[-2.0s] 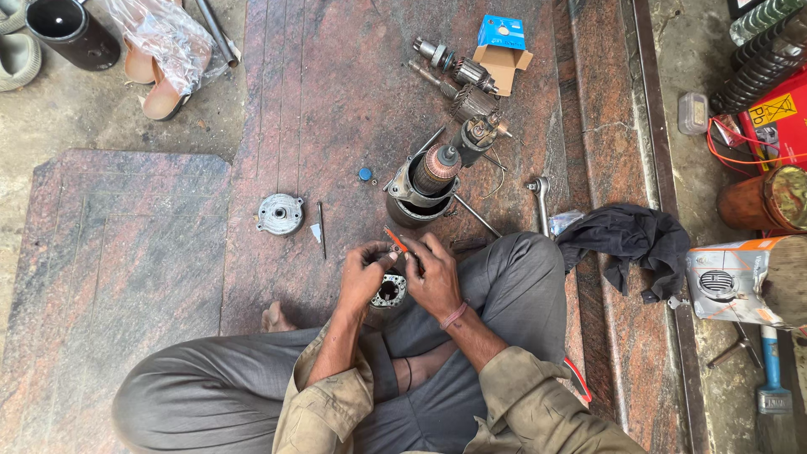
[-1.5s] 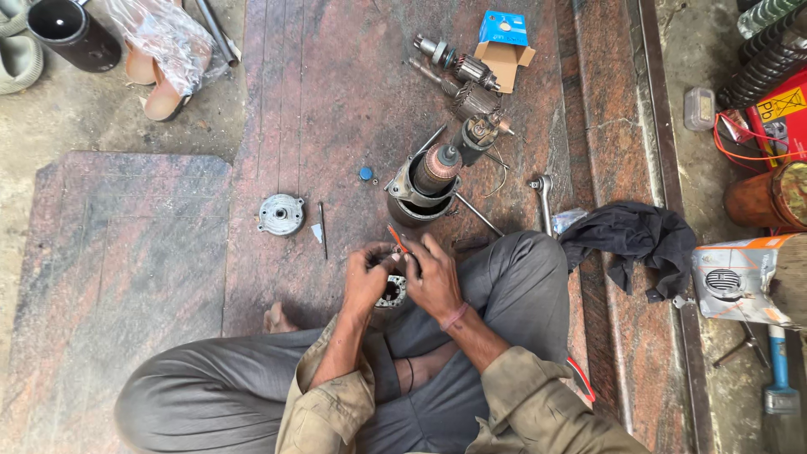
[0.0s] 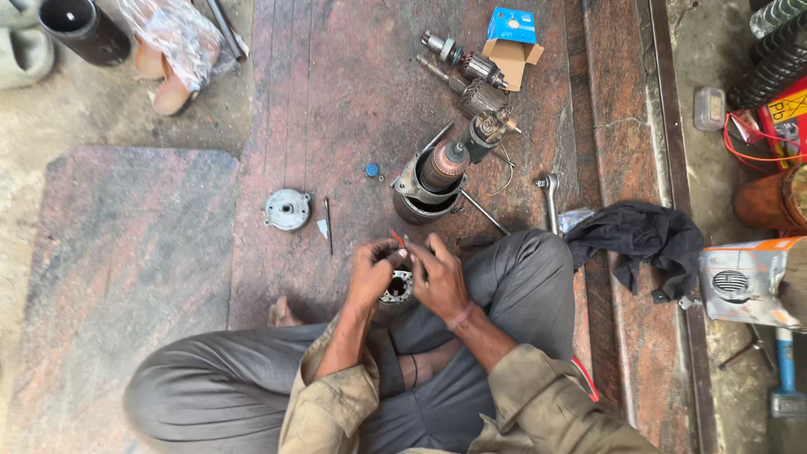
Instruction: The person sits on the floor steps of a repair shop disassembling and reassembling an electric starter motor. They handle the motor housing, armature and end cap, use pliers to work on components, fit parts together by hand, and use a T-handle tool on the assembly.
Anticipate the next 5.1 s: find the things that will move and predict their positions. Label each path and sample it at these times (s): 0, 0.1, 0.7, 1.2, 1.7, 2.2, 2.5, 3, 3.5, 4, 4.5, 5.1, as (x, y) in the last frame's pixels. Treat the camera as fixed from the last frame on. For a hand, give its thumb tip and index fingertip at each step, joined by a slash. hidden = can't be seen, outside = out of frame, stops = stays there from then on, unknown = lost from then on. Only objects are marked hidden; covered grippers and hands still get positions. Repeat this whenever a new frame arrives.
black cylindrical motor housing with brush holder: (396, 291) (397, 293) (395, 292) (395, 290) (397, 289) (394, 282) (397, 285) (365, 256) (339, 258) (302, 250) (203, 235) (186, 233)
orange-red hacksaw blade: (402, 245) (405, 235) (402, 241) (407, 246) (414, 242) (420, 240) (419, 239) (410, 249) stops
steel T-handle socket wrench: (473, 202) (473, 202) (473, 202) (473, 202) (473, 202) (473, 202) (473, 202) (473, 202) (473, 202) (471, 181) (488, 120) (357, 195)
left hand: (408, 247)/(409, 243) (408, 249)/(412, 242) (404, 244)/(400, 236) (405, 243)/(408, 235) (394, 235)/(379, 230) (345, 250)/(332, 220) (405, 310)/(367, 256) (367, 260)/(353, 243) (327, 239)/(330, 231) (309, 245)/(284, 223) (209, 221)/(166, 212) (207, 217)/(148, 224)
right hand: (411, 251)/(402, 232) (413, 249)/(405, 229) (413, 252)/(404, 233) (416, 251)/(407, 231) (420, 242)/(415, 228) (425, 241)/(420, 224) (423, 242)/(424, 223) (435, 238)/(439, 225) (557, 220)/(563, 208) (480, 202)/(493, 191) (505, 146)/(508, 146) (402, 259)/(390, 264)

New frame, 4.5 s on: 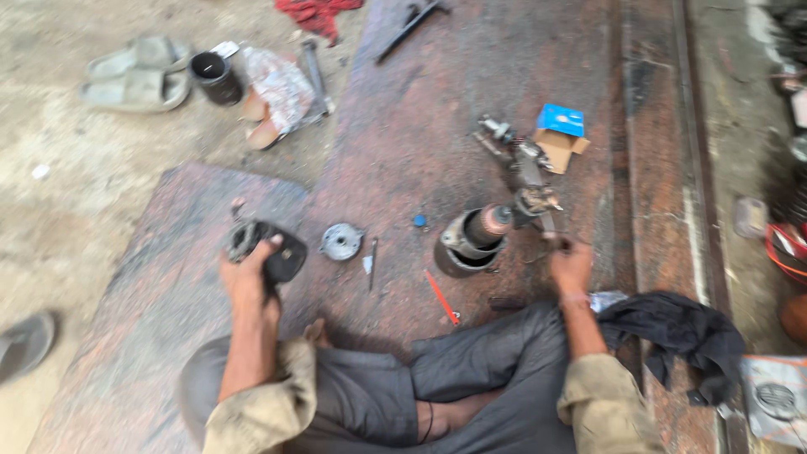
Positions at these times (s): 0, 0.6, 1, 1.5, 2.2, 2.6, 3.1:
black cylindrical motor housing with brush holder: (270, 251) (257, 247) (233, 248) (230, 252) (225, 255) (225, 264) (252, 247)
steel T-handle socket wrench: (532, 195) (406, 240) (359, 232) (420, 202) (377, 226) (365, 226) (394, 219)
left hand: (279, 240)/(245, 227) (277, 237)/(229, 234) (256, 233)/(202, 235) (252, 241)/(196, 243) (242, 233)/(189, 249) (227, 238)/(195, 254) (239, 235)/(239, 228)
right hand: (545, 220)/(548, 221) (435, 307)/(423, 309) (394, 282)/(387, 292) (418, 251)/(407, 264) (402, 274)/(400, 286) (390, 277)/(386, 291) (405, 279)/(394, 293)

